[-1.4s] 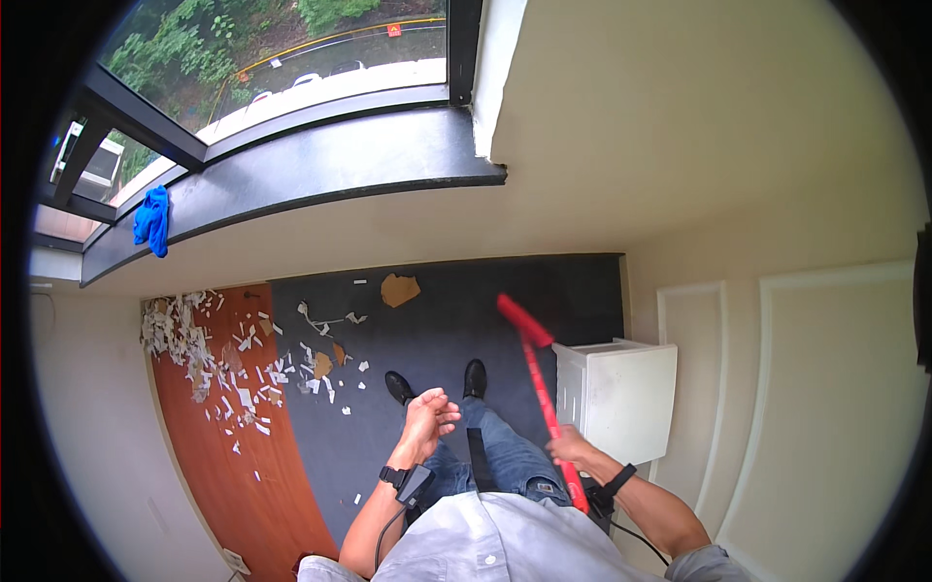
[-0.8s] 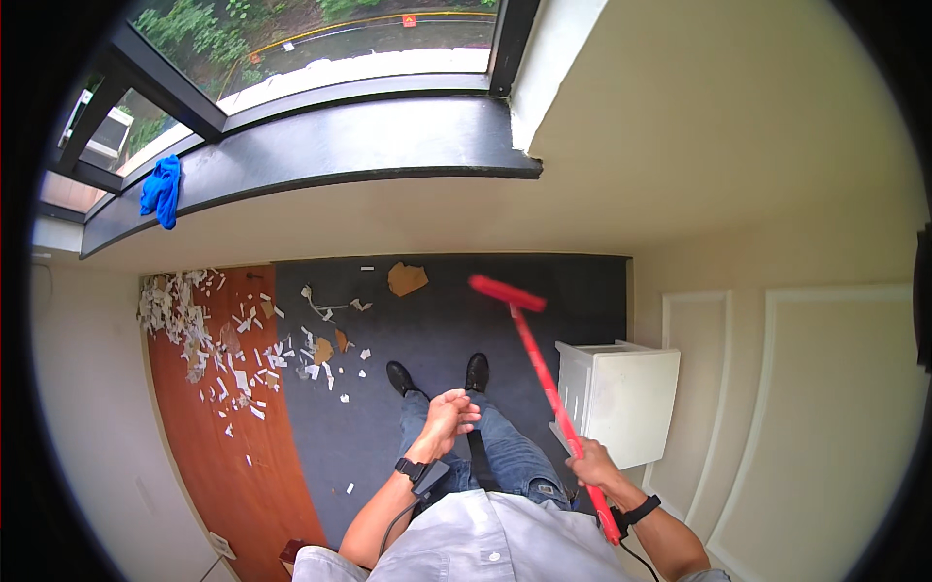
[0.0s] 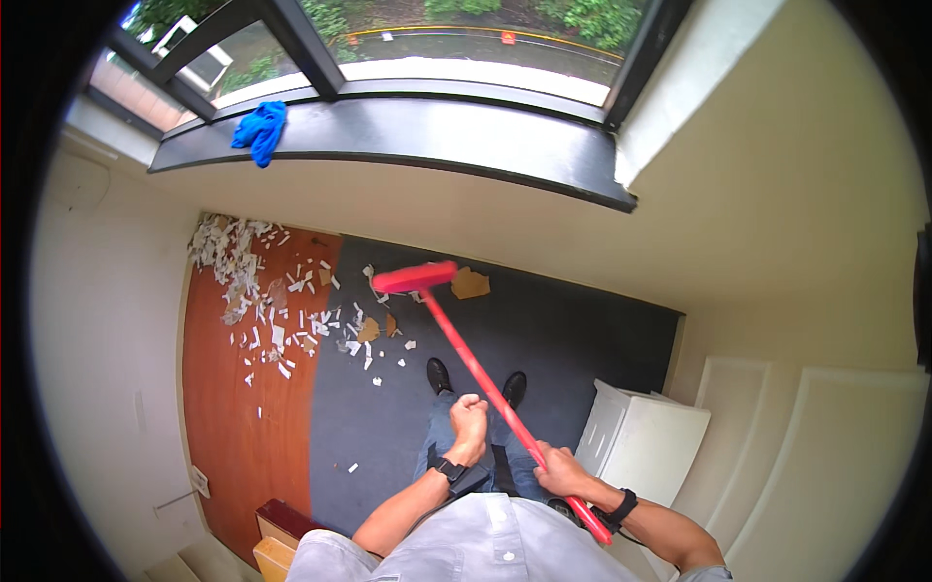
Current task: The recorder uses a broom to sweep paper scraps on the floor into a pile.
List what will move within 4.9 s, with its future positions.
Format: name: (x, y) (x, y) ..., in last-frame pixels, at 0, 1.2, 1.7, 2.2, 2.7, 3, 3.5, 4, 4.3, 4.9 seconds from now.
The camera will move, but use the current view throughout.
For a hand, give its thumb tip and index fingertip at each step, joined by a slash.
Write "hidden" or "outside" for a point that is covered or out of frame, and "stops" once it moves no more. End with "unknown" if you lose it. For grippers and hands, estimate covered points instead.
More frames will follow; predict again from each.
red broom: (466, 358) (336, 304) (358, 302) (305, 295) (300, 303) (309, 321) (284, 309) (243, 301) (297, 301) (265, 264)
large brown cardboard scrap: (470, 284) (470, 284) (470, 284) (470, 284) (470, 284) (470, 284) (336, 280) (273, 292) stops
left hand: (487, 404)/(483, 400) (380, 330)/(379, 338) (354, 333)/(359, 328) (320, 307)/(325, 315) (333, 329)/(341, 338) (326, 334)/(335, 339) (282, 328)/(291, 334) (264, 320)/(270, 328) (296, 334)/(305, 340) (252, 290)/(264, 289)
right hand: (540, 469)/(537, 450) (343, 367)/(343, 363) (336, 343)/(337, 338) (304, 329)/(304, 325) (304, 357)/(305, 351) (290, 344)/(286, 340) (258, 336)/(256, 332) (251, 345)/(252, 342) (270, 340)/(273, 333) (235, 292)/(236, 285)

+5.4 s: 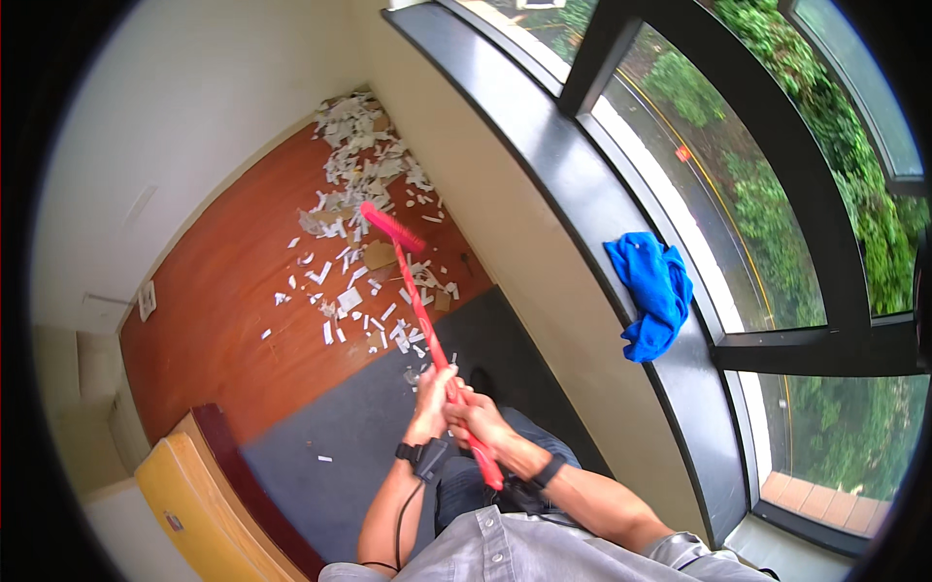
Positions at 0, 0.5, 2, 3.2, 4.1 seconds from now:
red broom: (422, 317) (406, 488) (460, 484) (490, 493) (465, 444)
left hand: (454, 369)/(453, 373) (461, 476)/(459, 480) (490, 438)/(489, 441) (517, 442)/(518, 441) (497, 396)/(500, 409)
right hand: (448, 410)/(450, 406) (482, 543)/(476, 533) (517, 462)/(521, 458) (526, 481)/(532, 481) (543, 469)/(543, 468)

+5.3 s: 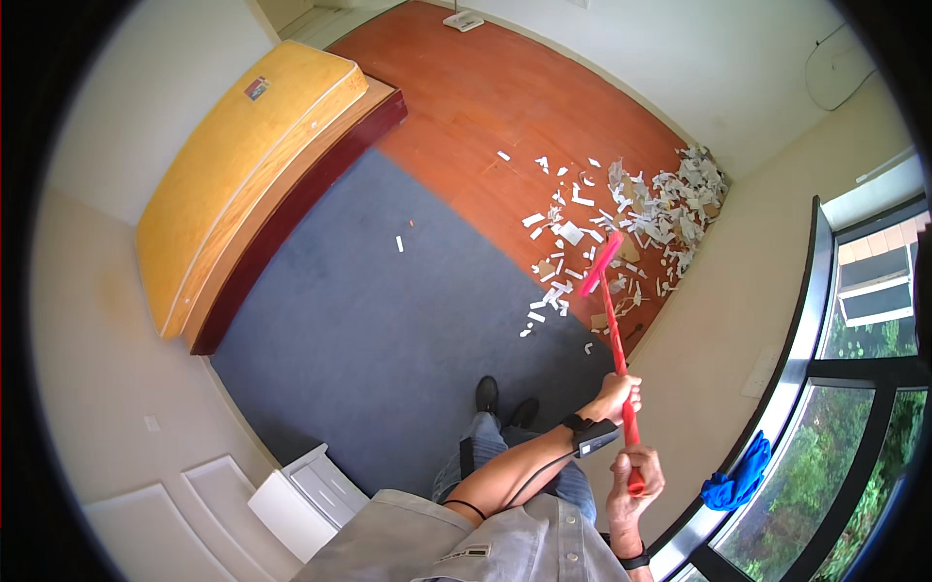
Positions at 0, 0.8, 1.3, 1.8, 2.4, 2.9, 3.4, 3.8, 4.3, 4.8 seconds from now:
red broom: (615, 338) (631, 309) (565, 342) (648, 313) (625, 326) (675, 298) (664, 320) (665, 309) (679, 307) (661, 310)
left hand: (638, 380)/(628, 383) (647, 345)/(636, 348) (588, 362)/(589, 360) (658, 353)/(652, 355) (645, 346)/(640, 345) (685, 330)/(679, 334) (672, 346)/(668, 345) (676, 335)/(674, 335) (687, 336)/(680, 341) (674, 337)/(669, 340)
right hand: (623, 455)/(623, 462) (641, 401)/(646, 411) (662, 372)/(656, 382) (682, 394)/(686, 401) (705, 347)/(701, 360) (725, 368)/(727, 379) (721, 360)/(718, 374) (731, 362)/(730, 373) (720, 377)/(725, 378) (720, 371)/(723, 374)

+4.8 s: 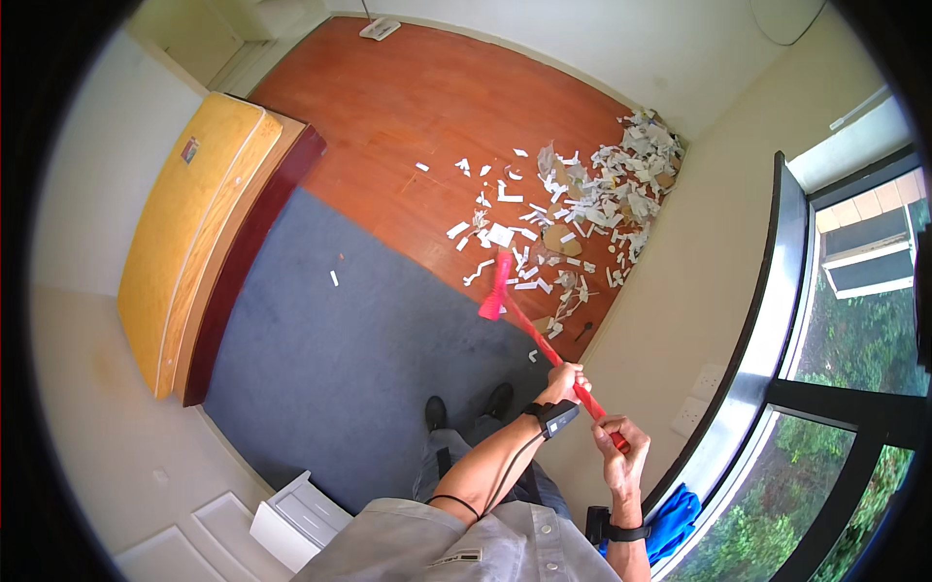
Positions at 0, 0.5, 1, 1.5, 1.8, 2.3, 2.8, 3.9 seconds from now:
red broom: (543, 346) (568, 332) (482, 293) (452, 286) (367, 266) (316, 279) (309, 281) (359, 208)
left hand: (583, 364)/(574, 368) (605, 355)/(594, 365) (535, 331)/(527, 332) (507, 336)/(496, 336) (417, 305)/(404, 309) (361, 297)/(352, 305) (359, 297)/(349, 305) (422, 238)/(412, 242)
right hand: (600, 432)/(605, 436) (609, 447)/(614, 449) (515, 392)/(516, 400) (433, 382)/(436, 386) (336, 375)/(342, 346) (311, 360)/(309, 339) (309, 366)/(302, 348) (362, 275)/(361, 266)

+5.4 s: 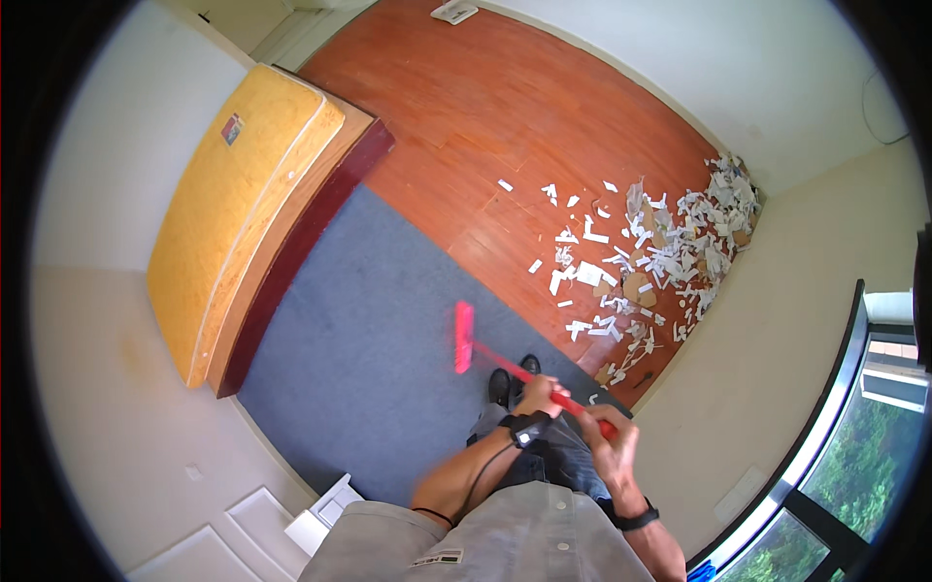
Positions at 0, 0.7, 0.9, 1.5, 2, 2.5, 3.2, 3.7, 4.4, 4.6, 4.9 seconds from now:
red broom: (515, 371) (546, 295) (539, 281) (606, 195) (531, 185) (671, 195) (527, 195) (576, 226) (424, 293) (428, 280) (525, 244)
left hand: (555, 379)/(548, 381) (586, 319)/(585, 319) (579, 305)/(575, 304) (634, 242)/(623, 242) (562, 219)/(559, 218) (679, 247)/(669, 248) (548, 250)/(546, 247) (551, 301)/(547, 299) (369, 337)/(367, 336) (371, 313)/(370, 314) (381, 269)/(380, 277)
right hand: (587, 419)/(587, 423) (630, 373)/(627, 380) (618, 327)/(615, 331) (638, 255)/(641, 261) (593, 207)/(590, 214) (673, 267)/(678, 267) (569, 256)/(569, 258) (493, 298)/(499, 299) (312, 332)/(326, 335) (326, 321)/(340, 324) (449, 284)/(462, 283)

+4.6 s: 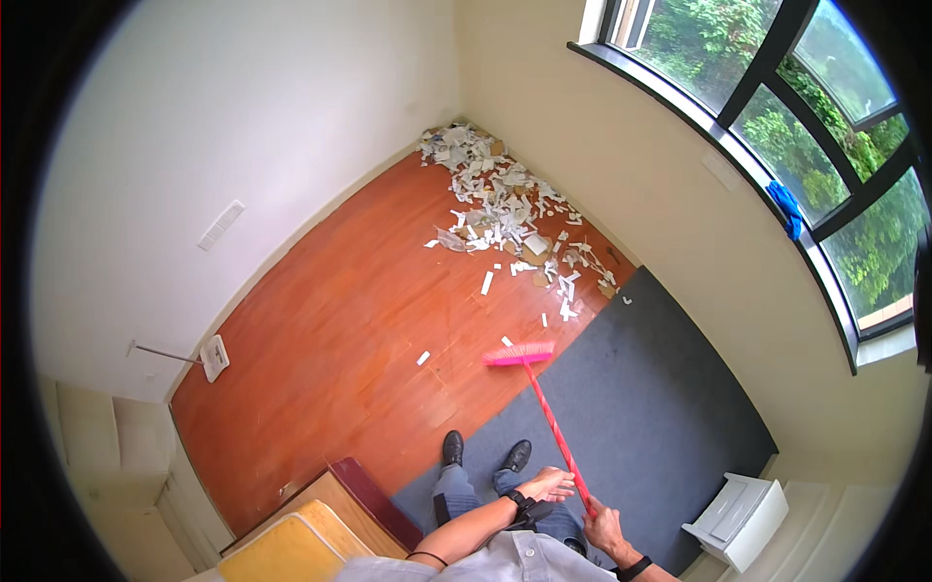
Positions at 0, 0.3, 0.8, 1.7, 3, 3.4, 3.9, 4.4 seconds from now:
red broom: (552, 422) (525, 335) (497, 407) (464, 369) (590, 403) (596, 356) (594, 328) (596, 317)
left hand: (573, 477)/(573, 480) (531, 468)/(535, 472) (524, 459)/(534, 468) (491, 437)/(498, 442) (604, 471)/(603, 473) (614, 416)/(614, 418) (616, 390)/(616, 391) (626, 376)/(625, 377)
right hand: (585, 515)/(588, 502) (554, 405)/(553, 394) (541, 523)/(544, 499) (485, 479)/(493, 457) (607, 506)/(614, 485) (624, 450)/(627, 432) (675, 434)/(674, 415) (666, 390)/(661, 377)

